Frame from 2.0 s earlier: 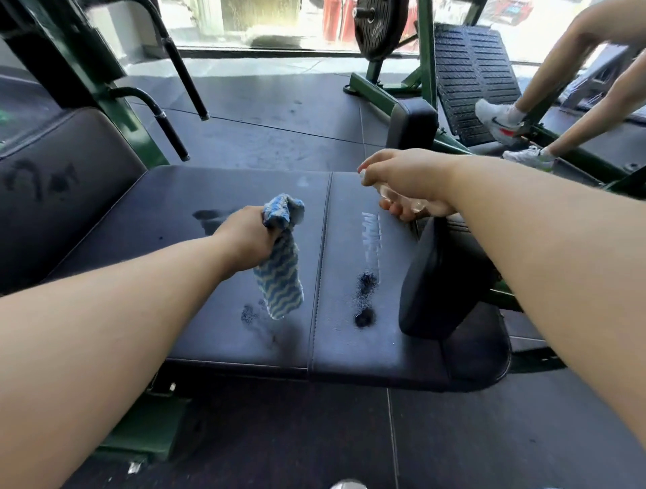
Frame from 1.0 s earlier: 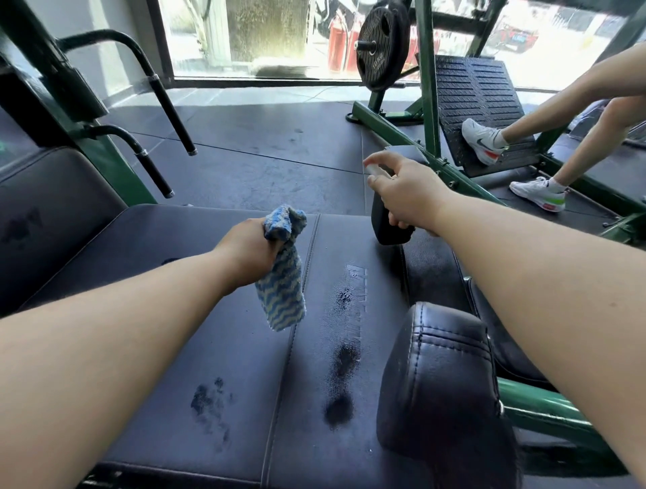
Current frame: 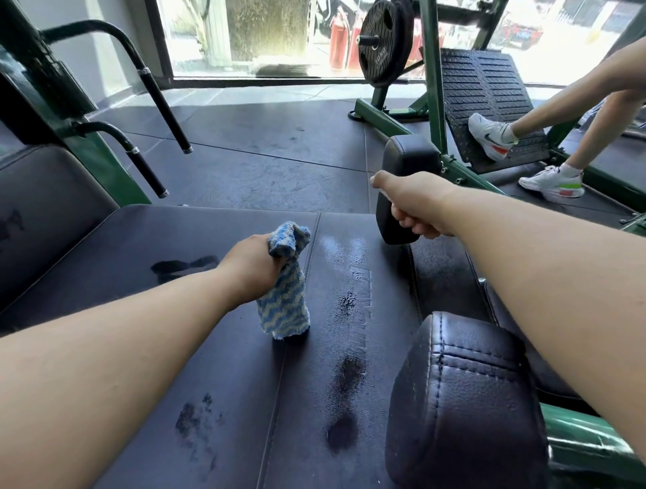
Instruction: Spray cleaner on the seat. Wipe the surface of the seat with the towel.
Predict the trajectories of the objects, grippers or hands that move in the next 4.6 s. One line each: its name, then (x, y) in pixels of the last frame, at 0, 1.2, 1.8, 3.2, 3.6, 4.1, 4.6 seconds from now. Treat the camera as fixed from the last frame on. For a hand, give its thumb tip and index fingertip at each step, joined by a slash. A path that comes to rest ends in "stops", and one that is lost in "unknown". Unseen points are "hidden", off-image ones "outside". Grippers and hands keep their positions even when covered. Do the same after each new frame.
blue wavy-striped towel: (285, 282) outside outside (348, 452) outside outside outside
small clear spray bottle: hidden (202, 469) outside outside stops
left hand: (285, 247)/(284, 260) (134, 450)/(116, 480) outside outside/(363, 462) outside outside outside
right hand: (372, 177)/(394, 214) outside outside outside/(476, 476) outside/(492, 472) outside/(476, 482) outside

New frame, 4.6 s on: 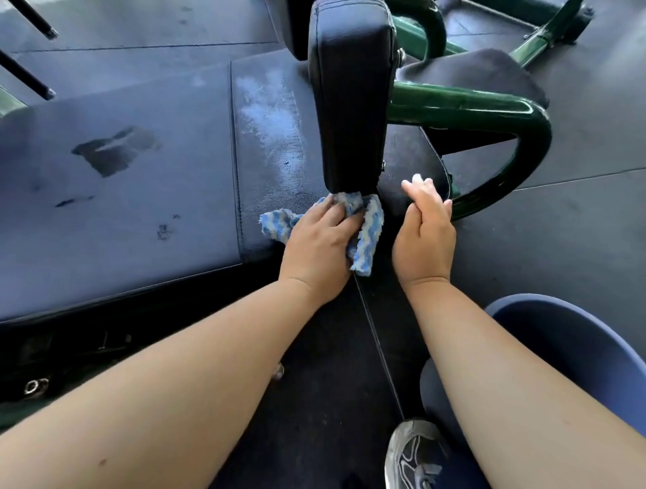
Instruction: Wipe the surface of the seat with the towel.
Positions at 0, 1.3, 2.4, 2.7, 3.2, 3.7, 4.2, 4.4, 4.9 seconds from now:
blue wavy-striped towel: (345, 212) (245, 210) (254, 146) (233, 201) (256, 134) (280, 123) (305, 158) (303, 114) (325, 131)
left hand: (346, 243)/(354, 227) (215, 239)/(228, 198) (197, 214)/(202, 188) (195, 215)/(204, 188) (191, 167)/(207, 131) (280, 145)/(281, 127) (302, 180)/(314, 150) (318, 151)/(325, 127) (314, 156)/(338, 137)
right hand: (420, 208)/(403, 185) (269, 217)/(238, 192) (268, 161)/(267, 140) (260, 208)/(241, 191) (260, 151)/(263, 128) (295, 149)/(308, 126) (343, 186)/(376, 178) (367, 182)/(383, 149) (360, 179)/(389, 149)

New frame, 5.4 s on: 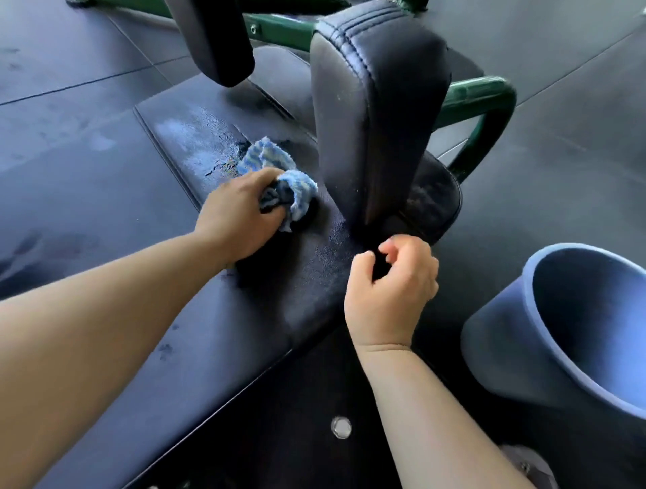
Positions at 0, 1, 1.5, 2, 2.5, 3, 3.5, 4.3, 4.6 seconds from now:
blue wavy-striped towel: (280, 184) (259, 168) (280, 122) (221, 197) (186, 174) (193, 147) (256, 91) (171, 93) (181, 119)
left hand: (280, 200)/(285, 171) (204, 208)/(205, 177) (147, 199)/(145, 174) (141, 202)/(141, 174) (131, 201)/(138, 170) (118, 177)/(132, 158) (122, 161)/(146, 156) (187, 108)/(187, 94) (178, 132)/(186, 119)
right hand: (371, 256)/(376, 245) (285, 159)/(293, 145) (257, 152)/(259, 128) (234, 228)/(213, 195) (202, 186)/(195, 174) (224, 155)/(212, 142) (264, 116)/(263, 98) (267, 101)/(263, 84) (262, 100)/(262, 82)

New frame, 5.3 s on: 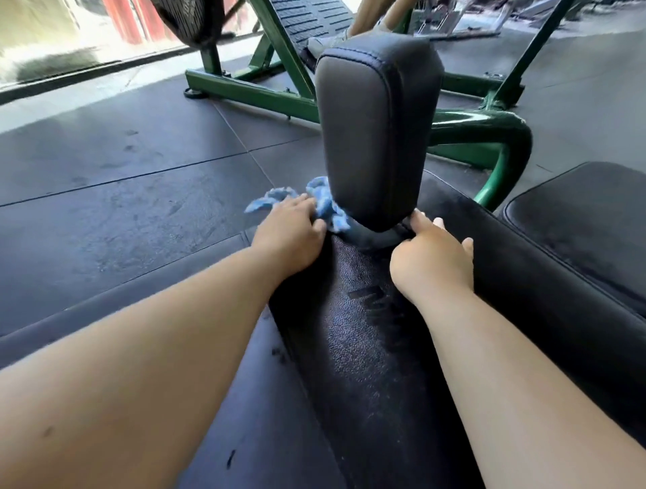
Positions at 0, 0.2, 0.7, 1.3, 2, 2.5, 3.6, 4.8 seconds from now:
blue wavy-striped towel: (313, 202) (346, 256) (345, 265) (358, 236) (364, 234) (366, 235) (333, 215) (256, 236)
left hand: (325, 226)/(329, 221) (330, 260)/(344, 238) (335, 282)/(338, 233) (354, 238)/(354, 227) (349, 223)/(336, 223) (361, 225)/(342, 216) (324, 210)/(319, 212) (225, 265)/(236, 241)
right hand: (416, 246)/(406, 201) (416, 247)/(406, 203) (413, 245)/(403, 201) (414, 245)/(399, 201) (460, 238)/(445, 211) (448, 240)/(438, 213) (450, 237)/(441, 214) (273, 253)/(261, 241)

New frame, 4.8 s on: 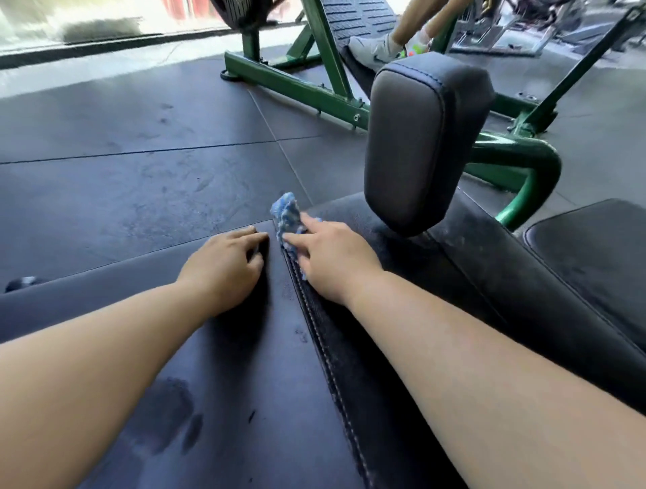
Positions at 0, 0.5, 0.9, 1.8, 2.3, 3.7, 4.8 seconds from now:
blue wavy-striped towel: (289, 224) (335, 197) (322, 196) (329, 219) (310, 209) (391, 300) outside
left hand: (257, 246)/(268, 225) (238, 230)/(251, 221) (233, 230)/(249, 217) (233, 234)/(250, 220) (228, 231)/(246, 220) (241, 369)/(276, 336) outside/(374, 455)
right hand: (303, 242)/(292, 229) (299, 214)/(299, 217) (266, 214)/(264, 222) (305, 212)/(312, 218) (308, 216)/(309, 218) (349, 322)/(355, 278) outside

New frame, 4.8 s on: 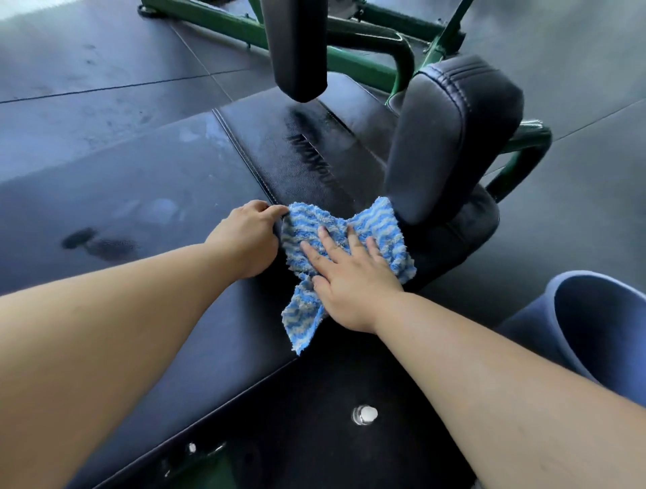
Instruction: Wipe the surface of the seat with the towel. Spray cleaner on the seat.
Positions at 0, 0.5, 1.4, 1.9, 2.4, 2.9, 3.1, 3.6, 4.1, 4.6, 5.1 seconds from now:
blue wavy-striped towel: (338, 247) (337, 259) (420, 398) (345, 421) (248, 328) (209, 313) (133, 295) (41, 325) outside outside outside
small clear spray bottle: (364, 414) (364, 414) (364, 414) (369, 391) (375, 361) (344, 274) (315, 244) (238, 166) (112, 142) outside hidden
left hand: (267, 226)/(286, 202) (272, 273)/(288, 228) (355, 352)/(366, 365) (310, 385)/(336, 390) (217, 278)/(235, 262) (199, 287)/(208, 256) (91, 261)/(99, 227) outside outside outside outside
right hand: (315, 268)/(303, 233) (324, 284)/(298, 249) (402, 370)/(369, 346) (369, 444)/(350, 400) (367, 350)/(358, 355) (327, 292)/(313, 249) (313, 268)/(285, 227) (242, 181)/(211, 141) (125, 163)/(67, 123) outside outside/(3, 214)

